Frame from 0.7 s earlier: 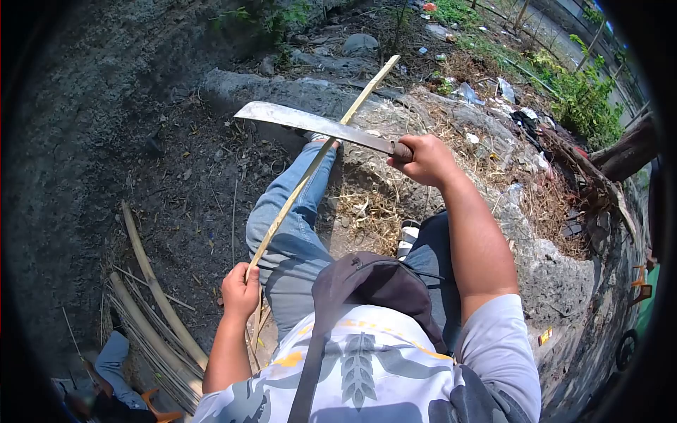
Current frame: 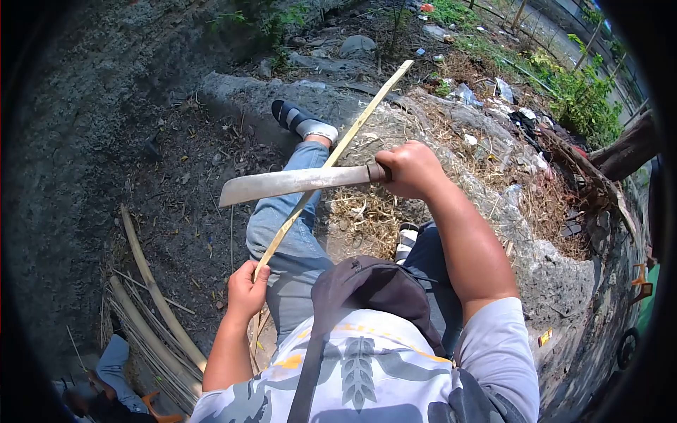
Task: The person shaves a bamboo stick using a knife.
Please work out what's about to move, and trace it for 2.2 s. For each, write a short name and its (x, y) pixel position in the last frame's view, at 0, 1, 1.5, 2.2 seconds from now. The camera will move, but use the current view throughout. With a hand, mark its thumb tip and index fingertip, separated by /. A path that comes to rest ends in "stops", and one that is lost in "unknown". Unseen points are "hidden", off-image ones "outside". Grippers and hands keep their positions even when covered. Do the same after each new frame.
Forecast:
machete with wooden handle: (309, 180) (368, 95) (329, 128) (377, 83)
thin bamboo stick: (327, 165) (325, 179) (323, 168) (298, 185)
left hand: (268, 266)/(262, 273) (267, 277)/(262, 286) (251, 285)/(250, 297) (244, 292)/(244, 306)
right hand: (384, 179)/(389, 167) (415, 144)/(423, 137) (410, 152)/(415, 143) (424, 140)/(426, 136)

